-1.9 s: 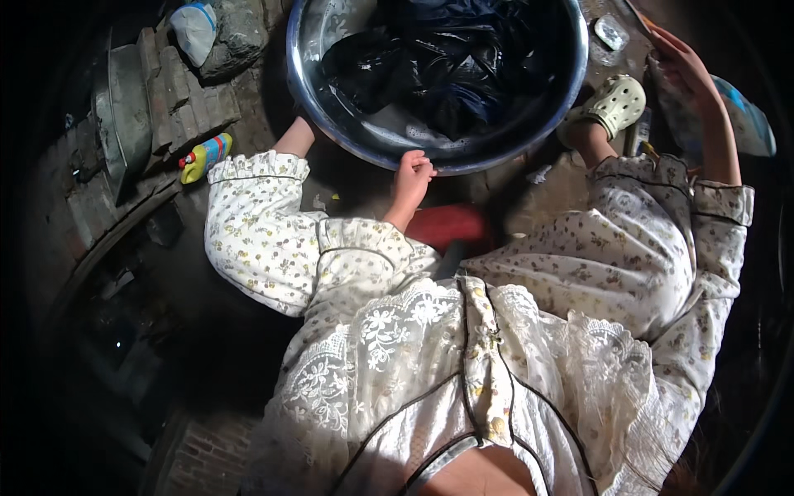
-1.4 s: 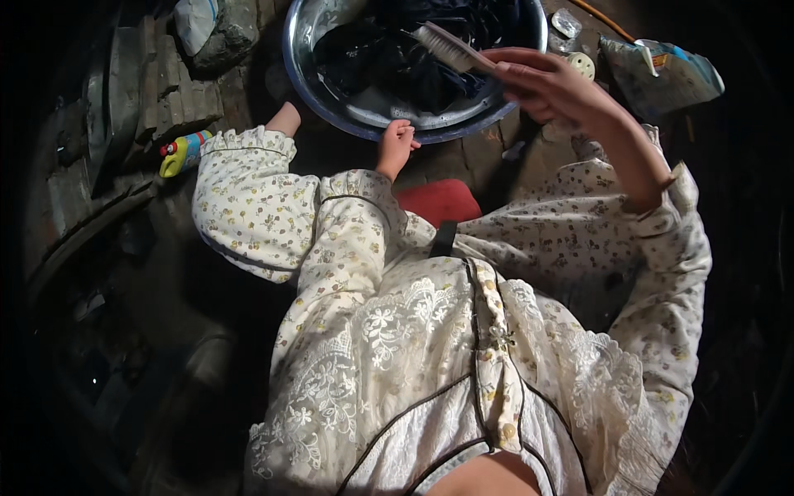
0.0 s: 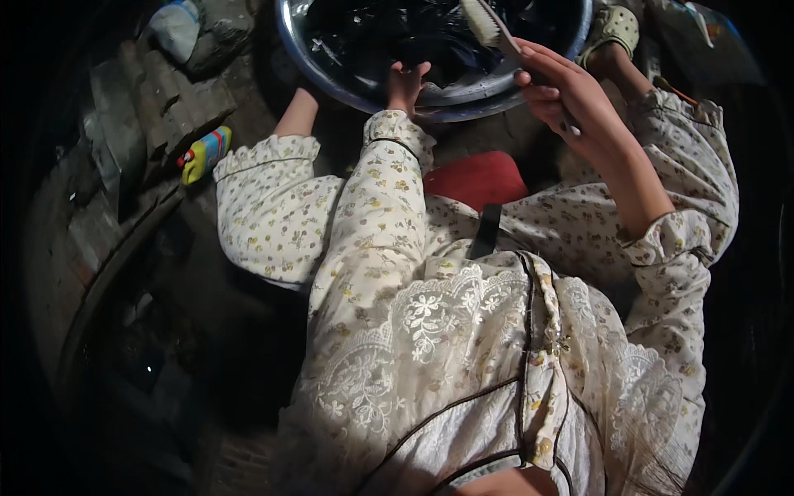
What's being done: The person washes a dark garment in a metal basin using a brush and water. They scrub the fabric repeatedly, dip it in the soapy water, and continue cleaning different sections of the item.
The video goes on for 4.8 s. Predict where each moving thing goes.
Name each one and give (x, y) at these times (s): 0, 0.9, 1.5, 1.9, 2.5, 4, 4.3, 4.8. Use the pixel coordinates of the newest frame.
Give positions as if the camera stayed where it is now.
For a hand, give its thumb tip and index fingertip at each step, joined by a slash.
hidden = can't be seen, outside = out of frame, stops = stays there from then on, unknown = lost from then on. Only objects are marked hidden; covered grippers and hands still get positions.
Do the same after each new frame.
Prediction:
pink scrub brush: (499, 33) (504, 20) outside outside outside outside outside outside
dark navy garment: (416, 27) (416, 27) (416, 27) (416, 27) (416, 27) outside outside outside
left hand: (424, 62)/(412, 61) (384, 18)/(352, 7) (441, 21)/(430, 9) (433, 17)/(424, 7) (424, 29)/(424, 8) (459, 51)/(456, 39) (435, 13)/outside outside
right hand: (532, 54)/(509, 42) (529, 43)/(512, 36) (498, 12)/(479, 6) outside outside outside outside outside

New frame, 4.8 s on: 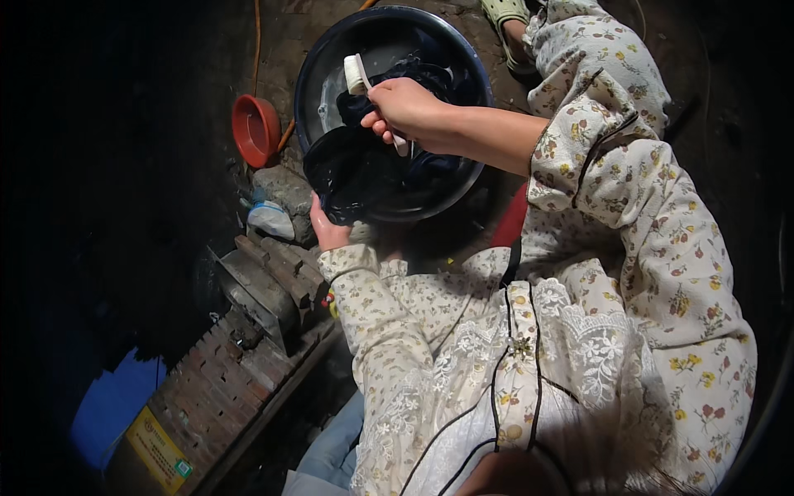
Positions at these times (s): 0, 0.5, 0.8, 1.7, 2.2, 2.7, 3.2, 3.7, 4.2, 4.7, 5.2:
pink scrub brush: (362, 82) (359, 74) (362, 82) (372, 117) (384, 128) (401, 160) (385, 184) (409, 210) (413, 210) (403, 237) (440, 186)
dark navy garment: (378, 161) (356, 154) (379, 160) (390, 150) (389, 148) (377, 131) (387, 128) (402, 130) (385, 139) (383, 154) (366, 163)
left hand: (321, 188)/(332, 177) (285, 186)/(305, 166) (330, 206)/(342, 185) (388, 235)/(395, 223) (390, 224)/(391, 223) (365, 214)/(373, 204) (375, 197)/(392, 173) (388, 208)/(403, 192) (374, 233)/(385, 225) (347, 244)/(361, 231) (333, 249)/(337, 229)
right hand: (373, 96)/(362, 107) (371, 88)/(361, 99) (375, 95)/(366, 107) (386, 123)/(386, 132) (403, 136)/(404, 142) (423, 156)/(419, 159) (424, 193)/(406, 184) (439, 220)/(422, 209) (439, 214)/(434, 208) (441, 239)/(432, 229) (456, 202)/(450, 196)

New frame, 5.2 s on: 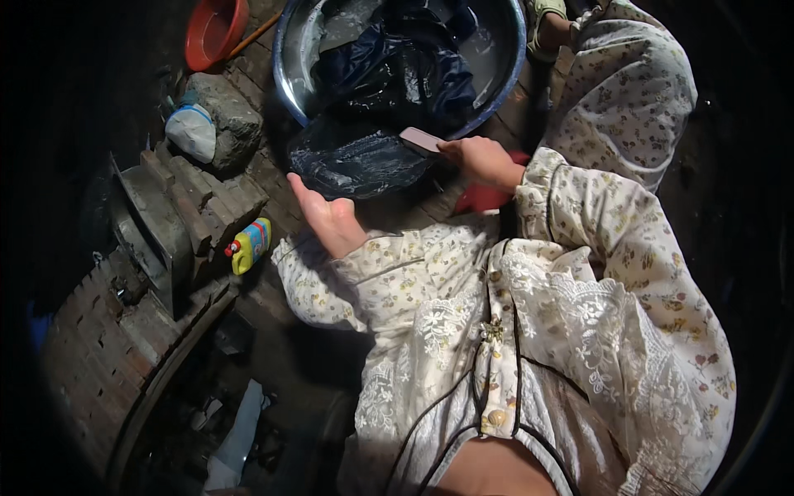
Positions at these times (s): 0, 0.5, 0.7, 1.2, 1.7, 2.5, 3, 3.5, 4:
pink scrub brush: (427, 143) (355, 169) (367, 188) (341, 171) (422, 163) (377, 164) (351, 164) (357, 140) (331, 133)
dark navy garment: (387, 97) (384, 91) (378, 91) (392, 76) (385, 82) (375, 85) (386, 83) (384, 90) (386, 75)
left hand: (308, 184)/(309, 161) (338, 186)/(339, 182) (317, 187)/(317, 177) (305, 178)/(323, 151) (313, 183)/(323, 167) (330, 171)/(313, 166) (307, 183)/(324, 163) (322, 177)/(318, 170) (289, 125)/(294, 132)
right hand: (441, 163)/(433, 155) (387, 186)/(374, 175) (402, 208)/(384, 191) (382, 196)/(366, 174) (437, 187)/(427, 171) (411, 183)/(403, 169) (383, 174)/(373, 167) (382, 152)/(373, 143) (360, 149)/(354, 140)

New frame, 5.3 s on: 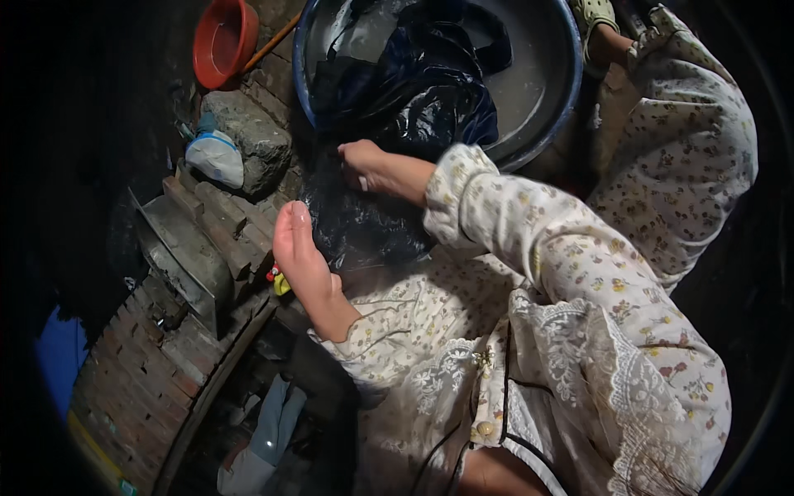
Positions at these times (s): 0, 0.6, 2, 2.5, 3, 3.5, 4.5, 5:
pink scrub brush: (362, 181) (302, 195) (302, 232) (378, 241) (331, 210) (408, 167) (389, 163) (378, 161)
dark navy garment: (403, 118) (380, 132) (377, 133) (381, 135) (385, 133) (383, 141) (381, 173) (405, 138)
left hand: (300, 207)/(305, 198) (268, 214)/(277, 207) (242, 226)/(274, 180) (274, 200)/(296, 185) (297, 210)/(293, 186) (280, 207)/(297, 189) (283, 219)/(303, 195) (243, 166)/(265, 147)
right hand: (327, 155)/(319, 169) (327, 221)/(316, 201) (358, 244)/(329, 212) (413, 263)/(392, 234) (387, 246)/(368, 215) (424, 184)/(424, 175) (367, 155)/(371, 161) (412, 179)/(400, 174)

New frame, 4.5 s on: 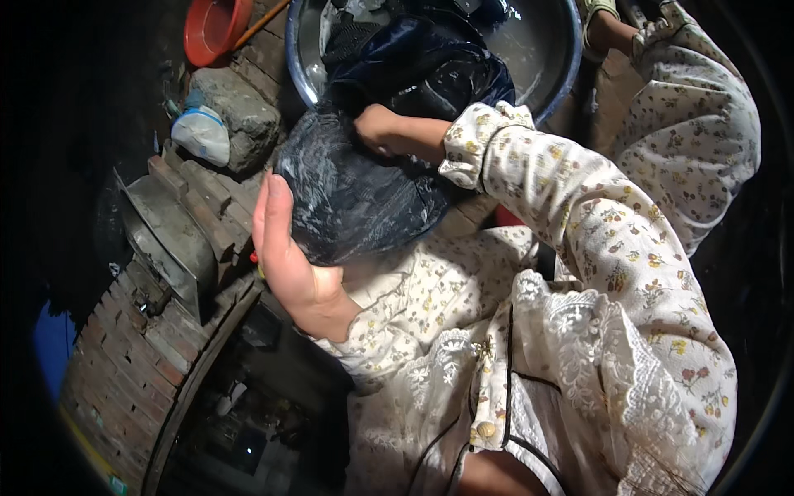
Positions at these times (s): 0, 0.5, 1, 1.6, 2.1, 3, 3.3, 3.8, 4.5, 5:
pink scrub brush: (391, 125) (380, 120) (488, 49) (496, 31) (471, 20) (460, 58) (459, 72) (453, 109) (458, 118) (455, 76)
dark navy garment: (391, 118) (425, 80) (431, 68) (408, 37) (419, 40) (414, 50) (414, 54) (415, 49) (425, 52) (428, 51)
left hand: (274, 157)/(299, 136) (239, 84)/(267, 71) (268, 42)/(273, 30) (476, 80)/(461, 51) (484, 117)/(478, 110) (433, 88)/(440, 78) (439, 93)/(446, 82) (421, 101)/(429, 86) (424, 95)/(440, 80) (430, 101)/(445, 87)
right hand: (366, 121)/(369, 127) (415, 142)/(402, 137) (502, 73)/(506, 62) (509, 59)/(512, 61) (459, 71)/(486, 51) (496, 78)/(479, 62) (493, 92)/(478, 75) (487, 132)/(469, 108) (489, 143)/(475, 119) (485, 106)/(475, 86)

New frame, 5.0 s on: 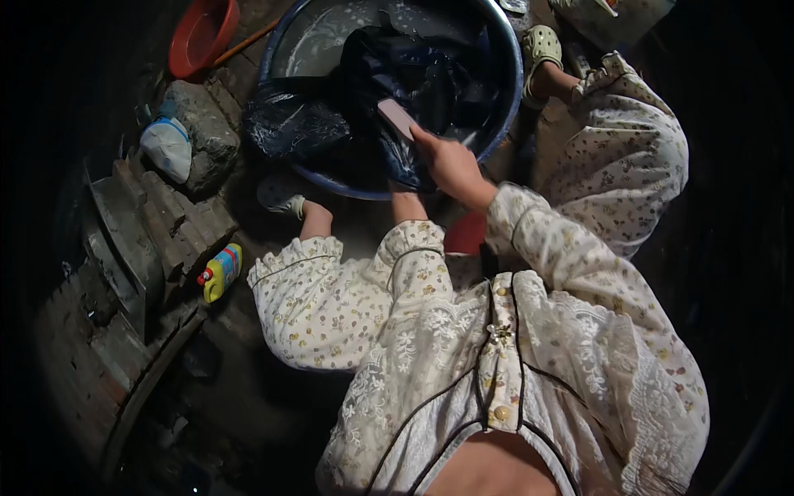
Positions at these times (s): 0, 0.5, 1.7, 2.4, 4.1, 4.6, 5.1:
pink scrub brush: (401, 122) (433, 138) (410, 153) (396, 112) (410, 174) (400, 125) (404, 56)
left hand: (376, 146)/(390, 133) (402, 151)/(416, 140) (396, 144)/(409, 135) (378, 138)/(391, 124) unknown
right hand: (425, 149)/(417, 131) (453, 165)/(448, 149) (438, 179)/(428, 159) (414, 143)/(416, 115) (436, 192)/(423, 168) (431, 154)/(416, 132) (412, 89)/(415, 93)

